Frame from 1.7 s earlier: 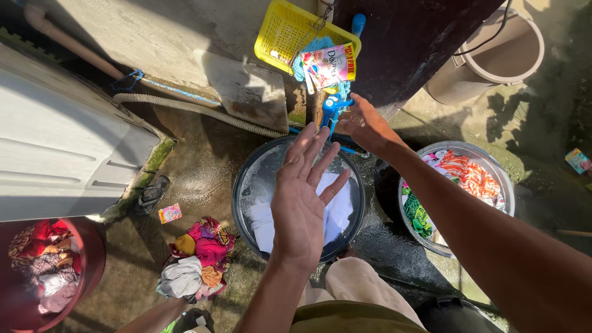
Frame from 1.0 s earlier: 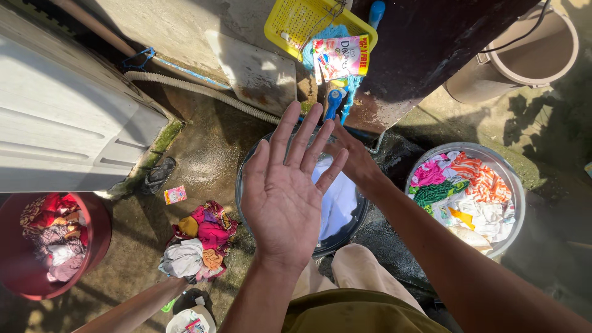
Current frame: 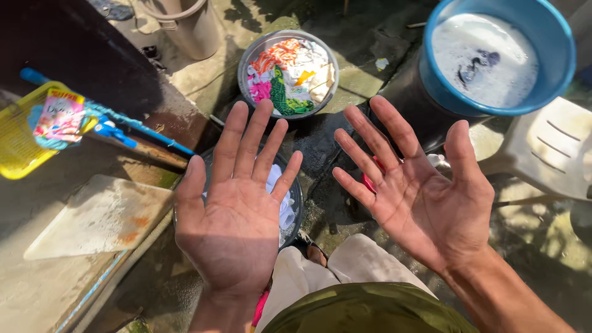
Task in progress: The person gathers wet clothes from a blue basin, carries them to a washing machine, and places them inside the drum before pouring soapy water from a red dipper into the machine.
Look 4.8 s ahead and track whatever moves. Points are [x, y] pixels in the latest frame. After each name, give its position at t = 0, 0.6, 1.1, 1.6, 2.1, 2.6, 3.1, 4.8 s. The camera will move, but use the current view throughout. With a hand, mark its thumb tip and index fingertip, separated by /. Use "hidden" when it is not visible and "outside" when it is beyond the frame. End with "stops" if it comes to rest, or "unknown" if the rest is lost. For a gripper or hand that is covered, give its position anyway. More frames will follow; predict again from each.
red plastic dipper: [370, 179] [370, 179] [370, 179] [370, 179] [376, 177] [426, 118] [541, 51] [505, 54]
dark navy wet garment: [478, 66] [478, 66] [478, 66] [478, 66] [478, 66] [478, 66] [478, 66] [506, 51]
left hand: [190, 161]/[245, 104] [555, 193]/[562, 154] [494, 131]/[494, 116] [393, 162]/[380, 159] [363, 188]/[358, 185] [406, 144]/[407, 143] [495, 51]/[467, 61] [423, 43]/[429, 38]
right hand: [465, 117]/[370, 99] outside outside [495, 144]/[456, 147] [421, 185]/[411, 192] [443, 157]/[428, 169] [552, 72]/[557, 85] [537, 59]/[530, 88]

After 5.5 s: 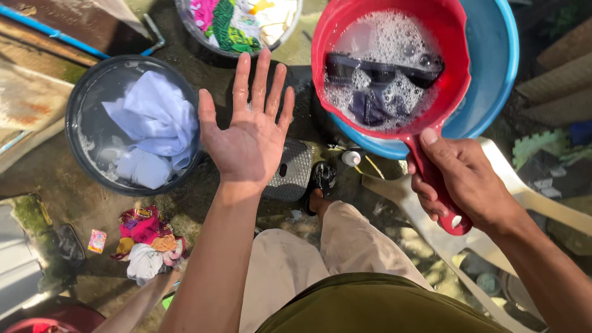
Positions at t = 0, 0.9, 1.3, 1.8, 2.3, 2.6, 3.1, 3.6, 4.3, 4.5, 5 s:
red plastic dipper: [390, 67] outside outside outside outside outside outside outside outside outside outside
dark navy wet garment: [380, 87] [145, 298] outside outside outside outside outside outside outside outside outside
left hand: [199, 89]/[243, 51] outside outside outside outside outside outside outside outside outside outside
right hand: [431, 130]/[415, 174] outside outside outside outside outside outside outside outside outside outside

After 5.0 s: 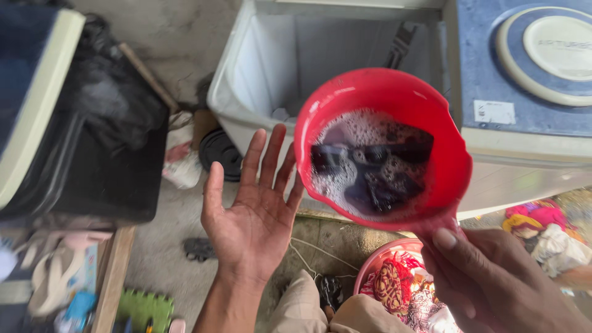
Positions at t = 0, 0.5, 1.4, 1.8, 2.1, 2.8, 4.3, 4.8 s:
red plastic dipper: [382, 150] [369, 56] outside [362, 10] [359, 59] outside hidden hidden
dark navy wet garment: [372, 170] [385, 103] [294, 131] [294, 131] [294, 131] hidden hidden hidden
left hand: [212, 162]/[262, 130] [249, 67]/[274, 70] [234, 40]/[263, 49] [217, 26]/[258, 35] [248, 20]/[287, 31] [546, 297]/outside unknown
right hand: [446, 239]/[441, 264] [381, 116]/[379, 136] [365, 61]/[374, 38] [357, 76]/[346, 96] [357, 131]/[337, 153] outside unknown

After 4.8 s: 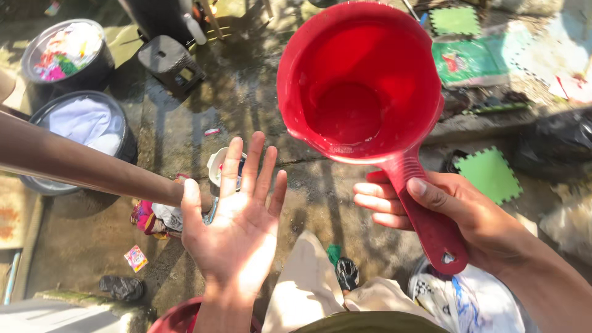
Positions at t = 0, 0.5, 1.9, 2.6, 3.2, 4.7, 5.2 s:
red plastic dipper: [359, 83] outside outside outside outside outside outside
left hand: [182, 179]/[239, 136] [112, 1]/outside outside outside outside outside outside
right hand: [413, 181]/[373, 178] outside/[267, 18] outside outside outside outside outside

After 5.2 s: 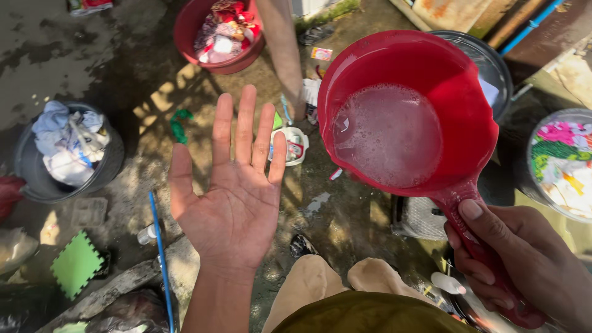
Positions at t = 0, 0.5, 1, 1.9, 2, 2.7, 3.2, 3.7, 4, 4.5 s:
red plastic dipper: [407, 115] [233, 65] [160, 30] outside outside outside outside outside outside outside
left hand: [173, 145]/[227, 92] outside/[17, 102] outside outside outside outside outside outside outside outside
right hand: [478, 211]/[466, 242] [306, 125]/[312, 157] [222, 59]/[235, 88] outside outside outside outside outside outside outside

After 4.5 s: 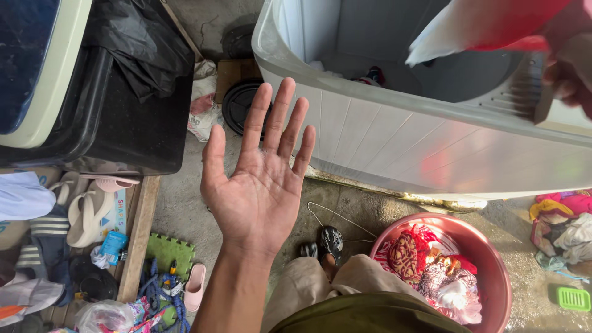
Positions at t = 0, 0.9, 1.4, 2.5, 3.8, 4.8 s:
red plastic dipper: [518, 20] outside [546, 284] hidden hidden hidden
left hand: [215, 128]/[267, 87] [231, 74]/[290, 46] [405, 183]/[463, 198] outside outside outside
right hand: [552, 48]/[530, 76] outside/[581, 62] outside outside outside outside

